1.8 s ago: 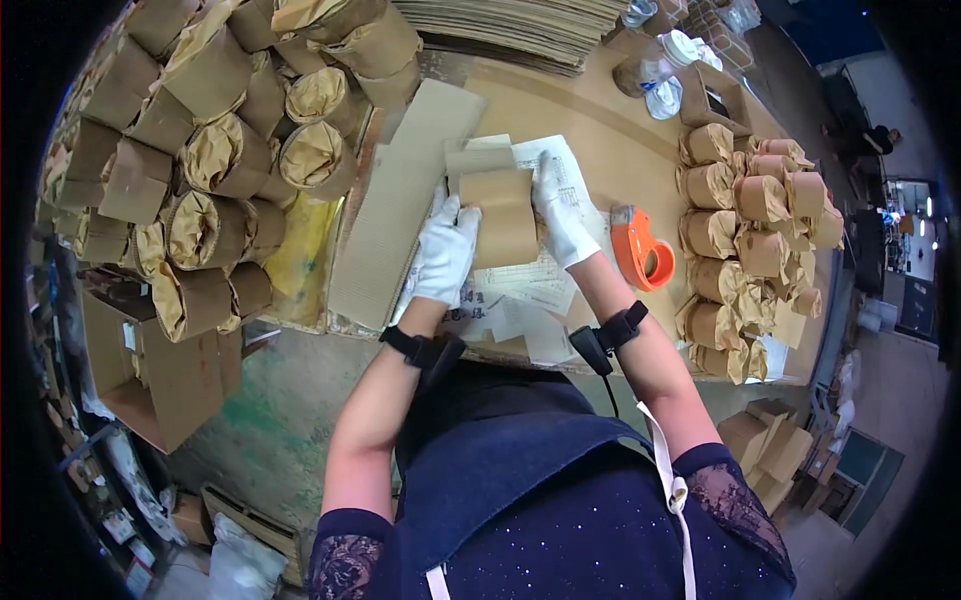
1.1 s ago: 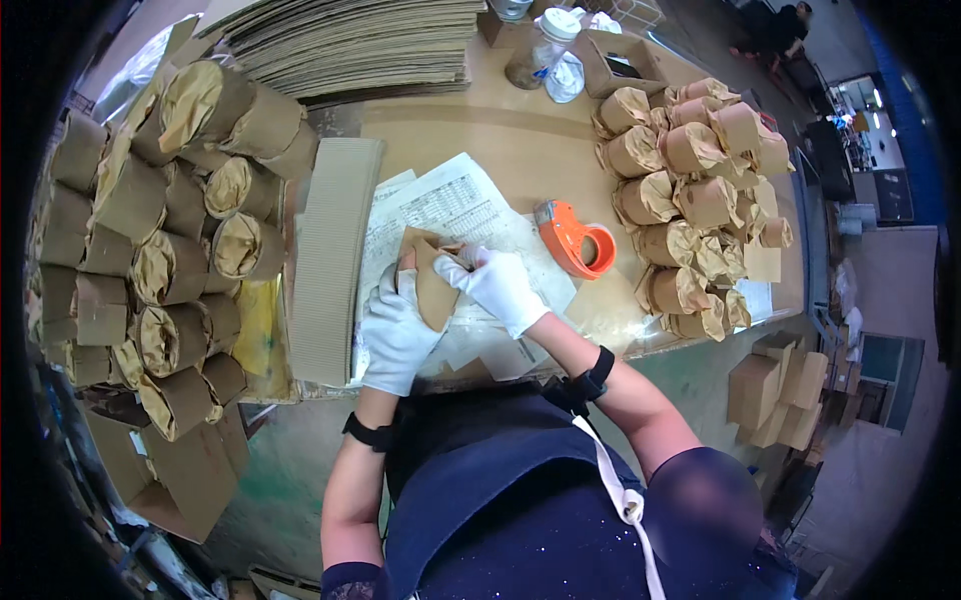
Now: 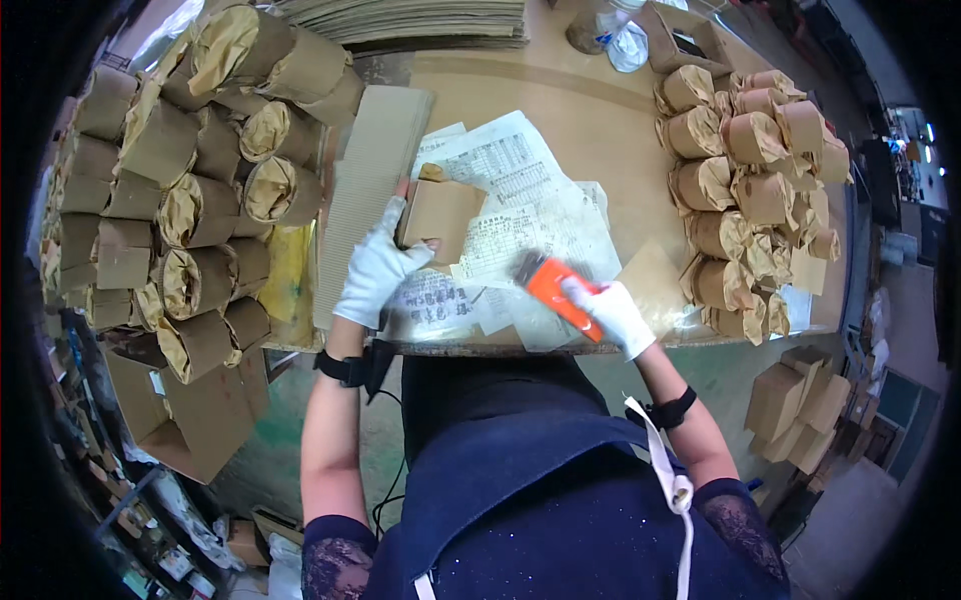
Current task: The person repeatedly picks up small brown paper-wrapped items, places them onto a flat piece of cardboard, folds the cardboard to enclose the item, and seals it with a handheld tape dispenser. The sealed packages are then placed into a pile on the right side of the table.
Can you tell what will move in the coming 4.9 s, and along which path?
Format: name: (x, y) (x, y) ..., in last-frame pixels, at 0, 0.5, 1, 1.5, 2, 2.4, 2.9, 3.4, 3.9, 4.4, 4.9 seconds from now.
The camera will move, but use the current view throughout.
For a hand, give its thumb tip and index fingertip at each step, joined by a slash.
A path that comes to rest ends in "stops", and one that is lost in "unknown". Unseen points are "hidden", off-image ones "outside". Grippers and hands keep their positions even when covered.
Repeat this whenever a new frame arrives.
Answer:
orange tape dispenser: (560, 294) (525, 256) (540, 278) (629, 207) (628, 216) stops
paper-wrapped item in cardboard sleeve: (441, 220) (476, 223) (483, 228) (267, 156) (253, 151) (259, 145) stops
brown paper-wrapped item: (754, 138) (754, 138) (754, 138) (754, 138) (751, 139) (750, 135) (748, 142) (679, 193) (469, 275) (460, 232) (466, 241)
corrugated cardboard strip: (369, 195) (369, 195) (369, 195) (369, 195) (369, 195) (369, 195) (382, 186) (426, 201) (454, 226) (463, 226) (467, 242)
left hand: (443, 253)/(412, 189) (490, 267)/(463, 195) (497, 256)/(469, 180) (304, 169)/(244, 174) (264, 179)/(211, 169) (257, 160)/(216, 142) (387, 283)/(343, 241) (473, 301)/(438, 265) (473, 327)/(477, 309) (441, 228)/(424, 212) (474, 275)/(431, 224)
right hand: (559, 277)/(560, 296) (523, 245)/(540, 272) (537, 267)/(569, 299) (616, 227)/(640, 236) (749, 116)/(763, 114) (750, 161)/(752, 107) (740, 152)/(753, 113) (712, 185)/(698, 172) (473, 257)/(489, 234) (457, 195)/(464, 190) (466, 231)/(497, 240)

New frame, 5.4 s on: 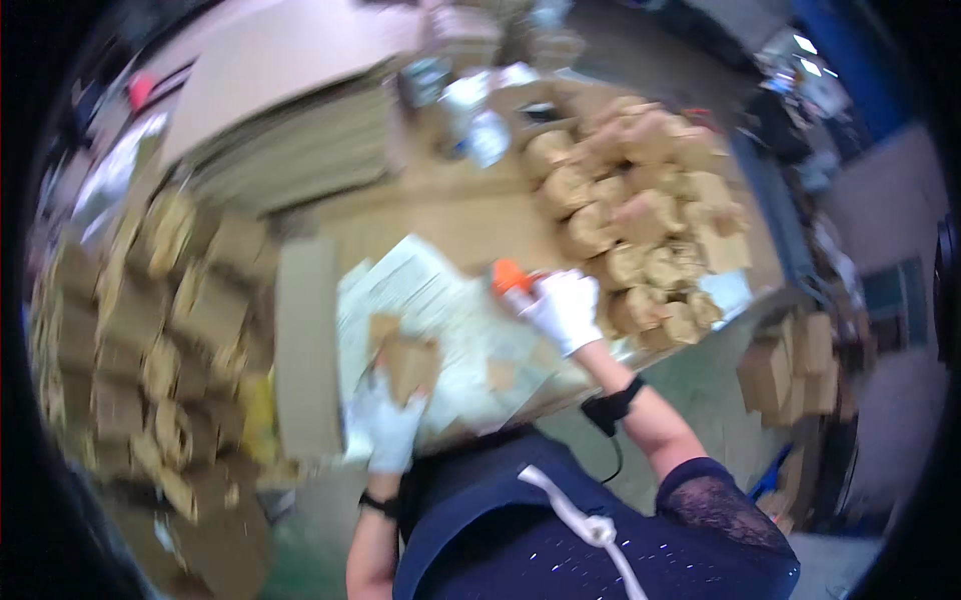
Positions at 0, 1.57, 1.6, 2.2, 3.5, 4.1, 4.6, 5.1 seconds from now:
orange tape dispenser: (514, 282) (466, 384) (464, 385) (508, 279) (511, 275) (506, 269) (514, 263) (501, 263)
brown paper-wrapped item: (407, 364) (393, 354) (392, 352) (401, 414) (135, 382) stops
corrugated cardboard strip: (407, 367) (394, 359) (394, 358) (405, 415) (147, 385) stops
corrugated cardboard strip: (308, 345) (308, 345) (308, 345) (308, 345) (308, 345) (308, 345) (313, 331) (330, 331)
left hand: (423, 393)/(378, 357) (408, 392)/(370, 333) (408, 390)/(368, 332) (429, 432)/(403, 390) (363, 401)/(319, 373) (357, 393)/(315, 368) (369, 389)/(332, 361) (381, 384)/(345, 364)
right hand: (505, 299)/(535, 301) (452, 382)/(484, 393) (457, 382)/(488, 394) (506, 299)/(531, 290) (503, 291)/(532, 278) (503, 284)/(527, 273) (509, 276)/(536, 266) (498, 282)/(521, 270)

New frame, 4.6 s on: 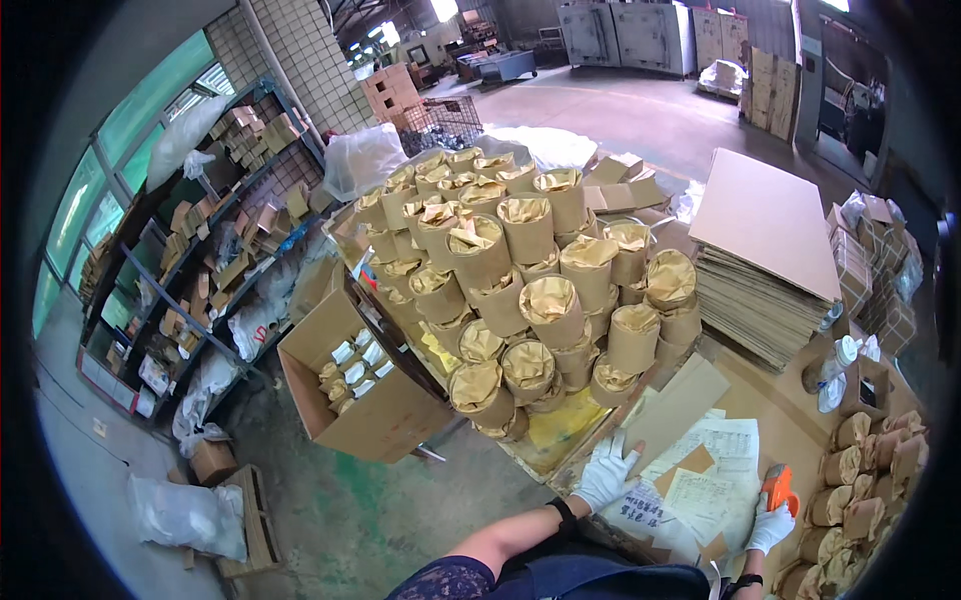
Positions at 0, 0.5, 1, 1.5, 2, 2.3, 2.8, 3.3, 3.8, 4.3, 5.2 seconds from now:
corrugated cardboard strip: (670, 415) (679, 427) stops
left hand: (638, 478)/(643, 441) (647, 484)/(648, 450) (647, 486)/(645, 454) (649, 488)/(647, 456) (647, 489)/(646, 456) (649, 487)/(647, 454) (648, 488)/(646, 456) (647, 488)/(645, 455) (647, 488)/(647, 455) (656, 487)/(652, 454) (648, 489)/(646, 457)
right hand: (766, 497)/(783, 505) (758, 494)/(775, 499) (752, 500)/(770, 501) (754, 502)/(771, 504) (753, 500)/(770, 504) (753, 497)/(771, 501) (753, 497)/(771, 501) (752, 498)/(769, 504) (753, 498)/(770, 503) (741, 483)/(748, 476) (699, 531)/(707, 531)

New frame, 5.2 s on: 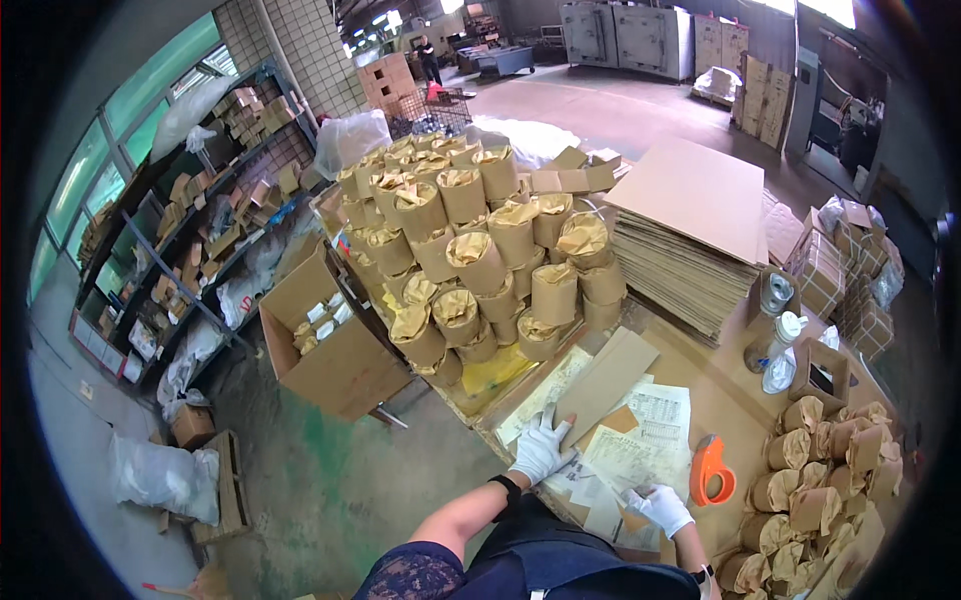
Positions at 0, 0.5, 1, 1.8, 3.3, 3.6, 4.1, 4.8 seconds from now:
left hand: (577, 448)/(575, 415) (576, 448)/(574, 414) (575, 449)/(574, 415) (575, 449)/(573, 415) (557, 446)/(563, 407) (554, 443)/(564, 405) (574, 439)/(579, 403) (569, 440)/(572, 406)
right hand: (625, 495)/(639, 501) (625, 500)/(638, 503) (625, 505)/(639, 513) (620, 508)/(629, 515) (613, 499)/(613, 509) (745, 486)/(745, 491) (826, 445)/(816, 443) (775, 438)/(777, 443)

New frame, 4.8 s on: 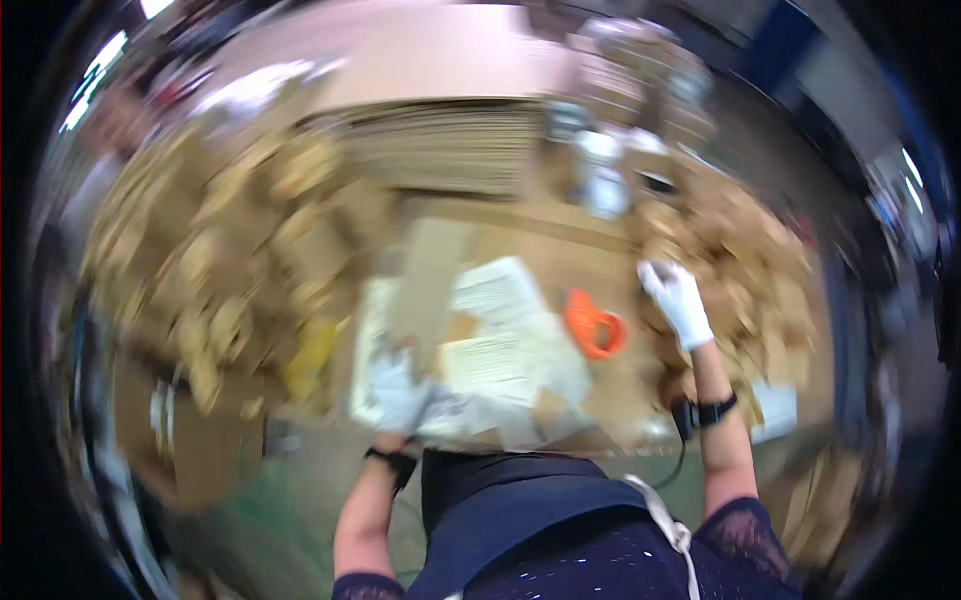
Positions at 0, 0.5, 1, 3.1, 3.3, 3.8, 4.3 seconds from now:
orange tape dispenser: (595, 324) (595, 324) (595, 324) (578, 346) (528, 380) (542, 406) (590, 320)
corrugated cardboard strip: (425, 297) (421, 273) (444, 298) (508, 363) (490, 353) (503, 364) (451, 392)
brown paper-wrapped item: hidden (752, 249) (762, 249) (511, 360) (493, 352) (504, 363) (448, 390)
left hand: (430, 377)/(409, 343) (410, 367)/(390, 318) (461, 399)/(434, 355) (511, 397)/(484, 336) (493, 386)/(479, 323) (507, 381)/(495, 336) (457, 407)/(437, 359)
right hand: (646, 273)/(649, 274) (765, 228)/(785, 220) (753, 251)/(772, 217) (582, 351)/(581, 362) (536, 384)/(541, 398) (541, 396)/(558, 422) (610, 324)/(618, 320)

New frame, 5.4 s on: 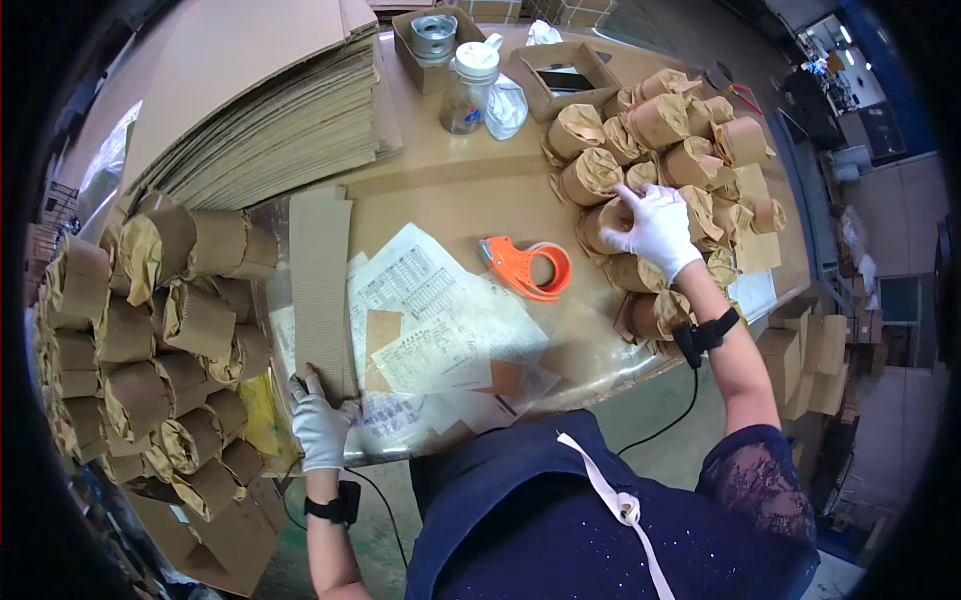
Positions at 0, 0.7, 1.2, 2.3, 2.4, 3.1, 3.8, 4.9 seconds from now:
orange tape dispenser: (526, 267) (526, 267) (526, 267) (509, 260) (513, 263) (481, 365) (531, 251) (529, 264)
corrugated cardboard strip: (320, 295) (426, 358) (417, 332) (454, 352) (456, 352) (422, 347) (430, 403) hidden
brown paper-wrapped item: (661, 222) (637, 250) (436, 384) (452, 361) (454, 362) (421, 358) (422, 419) hidden
left hand: (345, 404)/(302, 362) (470, 426)/(454, 407) (435, 400)/(428, 379) (463, 382)/(417, 336) (465, 381)/(419, 336) (437, 378)/(399, 323) (448, 421)/(415, 380) (347, 383)/(312, 350)
right hand: (615, 225)/(628, 194) (636, 244)/(658, 196) (439, 353)/(460, 307) (488, 318)/(523, 304) (499, 299)/(535, 287) (493, 367)/(509, 374) (522, 279)/(551, 266) (637, 261)/(649, 229)

